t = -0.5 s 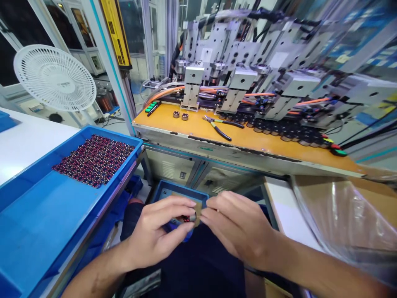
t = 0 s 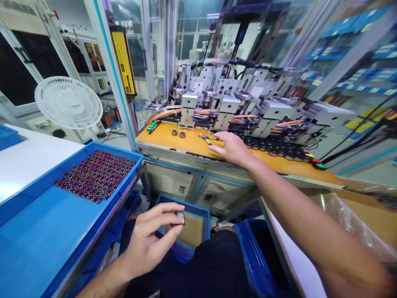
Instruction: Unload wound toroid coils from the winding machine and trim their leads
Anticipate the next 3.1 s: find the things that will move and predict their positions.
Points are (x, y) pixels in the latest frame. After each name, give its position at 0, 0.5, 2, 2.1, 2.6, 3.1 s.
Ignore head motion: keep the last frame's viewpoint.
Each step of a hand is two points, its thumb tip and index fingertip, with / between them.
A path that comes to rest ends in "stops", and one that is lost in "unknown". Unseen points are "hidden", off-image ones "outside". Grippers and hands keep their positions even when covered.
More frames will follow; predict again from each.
red-wound toroid coil: (180, 218) (168, 210) (176, 212) (176, 213) (177, 216) (177, 219)
green and black wire cutters: (210, 140) (219, 161) (201, 234) (204, 236) (204, 250) (199, 247)
left hand: (178, 226)/(186, 224) (168, 216)/(173, 213) (177, 222)/(181, 218) (176, 224)/(179, 221) (175, 226)/(170, 217) (174, 230)/(171, 221)
right hand: (209, 145)/(211, 139) (220, 172)/(218, 159) (202, 254)/(192, 226) (207, 262)/(198, 227) (216, 290)/(198, 241) (213, 281)/(200, 237)

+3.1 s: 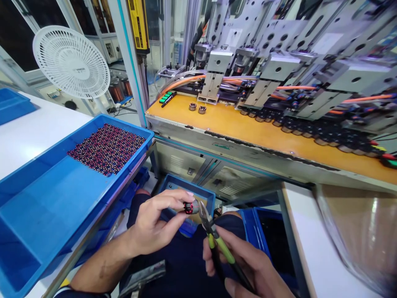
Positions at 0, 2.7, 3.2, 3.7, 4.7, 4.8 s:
copper-wound toroid coil: (192, 107) (192, 107) (192, 107) (184, 104) (172, 183) (180, 189)
green and black wire cutters: (215, 240) hidden (229, 110) (226, 112) (231, 117) (231, 117)
left hand: (186, 216)/(186, 211) (111, 178)/(110, 176) (142, 138)/(138, 127) (188, 92)/(184, 91) (176, 190)/(166, 166) (184, 197)/(177, 170)

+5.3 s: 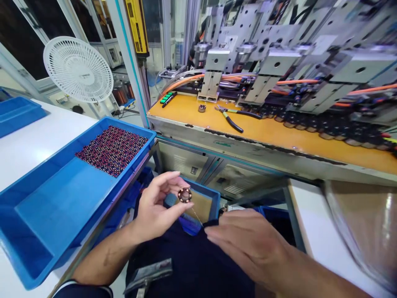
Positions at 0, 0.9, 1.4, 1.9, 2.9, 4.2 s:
copper-wound toroid coil: (185, 195) (200, 211) (201, 215) (204, 220) (200, 227) (196, 231)
left hand: (192, 207)/(182, 174) (201, 224)/(200, 189) (206, 236)/(210, 208) (206, 234)/(209, 215) (201, 244)/(208, 219) (199, 258)/(203, 223)
right hand: (214, 233)/(206, 240) (211, 209)/(212, 217) (210, 214)/(217, 223) (215, 217)/(219, 226) (205, 205)/(215, 220) (208, 235)/(213, 251)

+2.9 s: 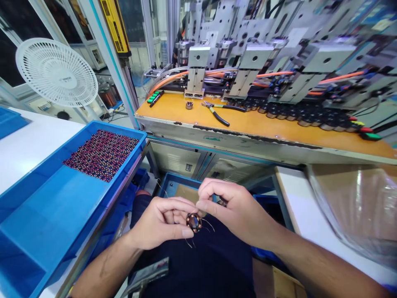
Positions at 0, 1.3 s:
left hand: (195, 239)/(200, 213) (193, 253)/(195, 218)
right hand: (197, 201)/(207, 214) (201, 229)/(207, 244)

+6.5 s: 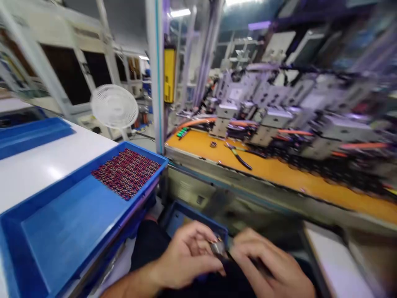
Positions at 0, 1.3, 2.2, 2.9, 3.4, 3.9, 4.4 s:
copper-wound toroid coil: (218, 248) (233, 235) (226, 242) (230, 252) (219, 245) (193, 222) (202, 218)
green and black wire cutters: (239, 153) (239, 153) (239, 153) (239, 153) (239, 153) (239, 155) (248, 266)
left hand: (222, 273)/(215, 247) (210, 235)/(213, 217) (228, 256)/(232, 237) (228, 262)/(242, 255) (220, 257)/(229, 254) (195, 231)/(198, 227) (202, 228)/(206, 222)
right hand: (234, 249)/(237, 269) (230, 238)/(229, 230) (238, 252)/(236, 254) (272, 260)/(250, 250) (238, 201)/(242, 210) (231, 162)/(239, 159) (248, 281)/(240, 243)

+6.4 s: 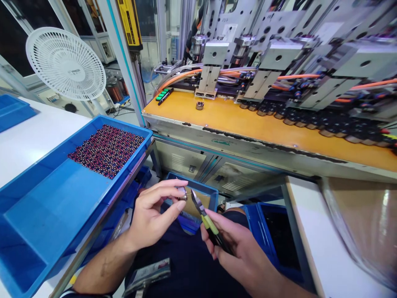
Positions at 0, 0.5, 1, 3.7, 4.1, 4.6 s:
copper-wound toroid coil: (182, 194) (184, 200) (181, 203) hidden hidden hidden
copper-wound toroid coil: (199, 105) (199, 105) (199, 105) (199, 105) (199, 105) (191, 139)
green and black wire cutters: (209, 223) (219, 237) (209, 236) hidden (220, 109) (223, 105)
left hand: (183, 203)/(186, 198) (181, 210)/(174, 203) (179, 211)/(174, 208) (110, 174)/(108, 169) (196, 105)/(192, 95) (194, 145)/(183, 116)
right hand: (206, 245)/(192, 217) (230, 271)/(212, 224) (220, 270)/(202, 221) unknown

